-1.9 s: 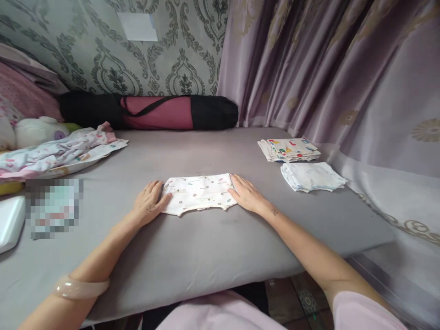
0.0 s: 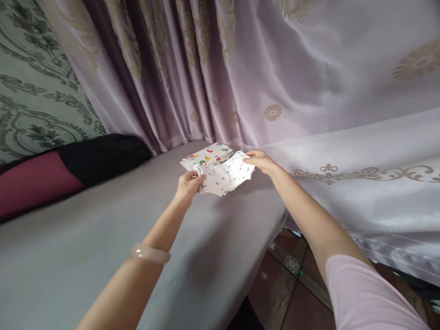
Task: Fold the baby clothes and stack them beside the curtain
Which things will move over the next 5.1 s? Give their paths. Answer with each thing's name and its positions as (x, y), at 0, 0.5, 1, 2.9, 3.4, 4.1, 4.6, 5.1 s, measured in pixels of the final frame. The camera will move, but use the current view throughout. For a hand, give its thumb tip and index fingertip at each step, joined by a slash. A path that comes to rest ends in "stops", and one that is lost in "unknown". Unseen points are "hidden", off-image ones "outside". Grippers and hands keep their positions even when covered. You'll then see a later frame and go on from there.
folded white baby garment with small prints: (224, 176) (233, 170) (230, 173) (205, 182) stops
left hand: (208, 176)/(203, 176) (221, 174)/(215, 178) (218, 179)/(208, 177) (47, 323)/(68, 311) (58, 320)/(70, 316) outside unknown

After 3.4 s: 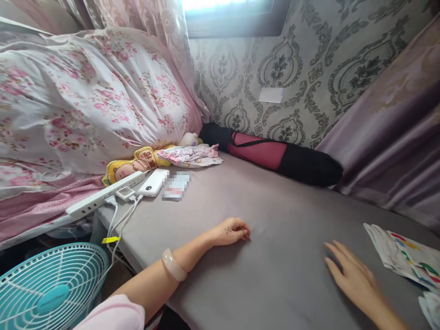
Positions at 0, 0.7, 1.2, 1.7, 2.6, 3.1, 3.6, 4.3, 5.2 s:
white long-sleeved baby shirt with bear: (189, 153) (189, 153) (189, 153) (192, 151) (190, 152) (207, 128) (245, 132) (277, 191) (292, 247)
left hand: (250, 233)/(251, 237) (206, 175)/(208, 177) (180, 155)/(177, 155) (190, 161)/(193, 163) (189, 138)/(186, 140) (211, 109)/(212, 104) (252, 101)/(254, 86) (300, 167)/(312, 162) (296, 216)/(292, 211)
right hand: (329, 258)/(324, 244) (249, 230)/(248, 219) stops

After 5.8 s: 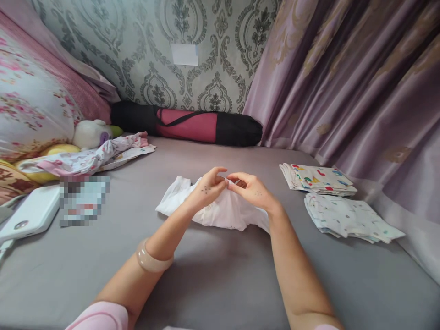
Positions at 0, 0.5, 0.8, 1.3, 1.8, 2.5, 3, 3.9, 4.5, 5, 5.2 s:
white long-sleeved baby shirt with bear: (227, 210) (218, 204) (223, 204) (224, 199) (223, 199) (219, 177) (223, 182) (219, 184) (217, 183) (220, 165) (217, 172)
left hand: (230, 182)/(229, 173) (197, 169)/(197, 168) (200, 194)/(205, 187) (201, 187)/(201, 182) (203, 180)/(202, 185) (189, 143)/(189, 145) (184, 130)/(186, 135) (196, 124)/(195, 128) (188, 123)/(188, 130) (187, 116)/(190, 121) (166, 110)/(172, 112)
right hand: (228, 186)/(225, 179) (232, 183)/(230, 184) (238, 185)/(237, 185) (250, 180)/(250, 177) (249, 180)/(247, 179) (252, 159)/(250, 153) (262, 149)/(256, 149) (263, 134)/(259, 140) (266, 134)/(267, 155) (284, 119)/(275, 135) (306, 123)/(290, 135)

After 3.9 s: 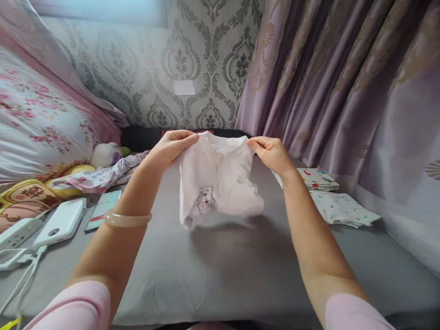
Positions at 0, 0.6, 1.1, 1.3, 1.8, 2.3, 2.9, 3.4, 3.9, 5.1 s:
white long-sleeved baby shirt with bear: (220, 180) (219, 177) (220, 165) (219, 166) (218, 236) (217, 239) (215, 228) (213, 214) (213, 211) (216, 207)
left hand: (201, 137)/(200, 141) (197, 137)/(196, 142) (196, 132)/(197, 135) (188, 129)/(189, 130) (199, 174)/(193, 181) (205, 185)/(197, 192) (206, 178)/(202, 182) (205, 171)/(202, 173) (204, 170)/(202, 173) (236, 184)/(233, 178)
right hand: (248, 141)/(247, 146) (248, 140)/(253, 155) (259, 129)/(257, 141) (268, 131)/(264, 139) (237, 172)/(244, 183) (232, 186)/(235, 194) (229, 182)/(229, 185) (226, 175)/(228, 175) (245, 174)/(243, 179) (276, 185)/(270, 183)

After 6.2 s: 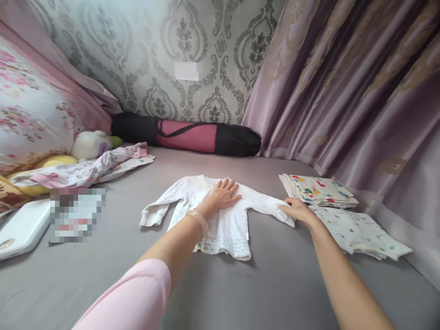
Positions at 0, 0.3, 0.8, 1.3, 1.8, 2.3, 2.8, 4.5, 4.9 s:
left hand: (241, 196)/(238, 186) (244, 194)/(239, 185) (244, 198)/(240, 185) (247, 198)/(240, 185) (209, 178)/(210, 176) (211, 185)/(206, 177) (158, 189)/(160, 191) unknown
right hand: (280, 205)/(282, 206) (287, 198)/(286, 197) (255, 192)/(251, 187) (252, 198)/(255, 191) (245, 189)/(246, 181) (219, 187)/(227, 179) (209, 182)/(210, 174) (186, 184)/(193, 177) (183, 183)/(192, 176)

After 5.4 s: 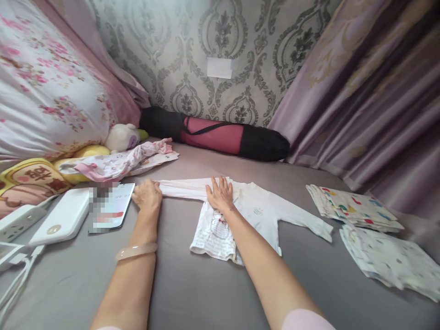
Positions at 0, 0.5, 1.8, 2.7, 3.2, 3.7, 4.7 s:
left hand: (158, 181)/(154, 185) (157, 182)/(148, 184) (163, 177)/(163, 176) (200, 208)/(197, 202) (202, 241)/(196, 241) (204, 240)/(199, 227) (188, 244)/(206, 237)
right hand: (208, 185)/(213, 178) (252, 190)/(245, 188) (278, 254)/(274, 253) (278, 273)/(275, 254) (283, 267)/(274, 258) (277, 266)/(273, 248) (297, 279)/(272, 265)

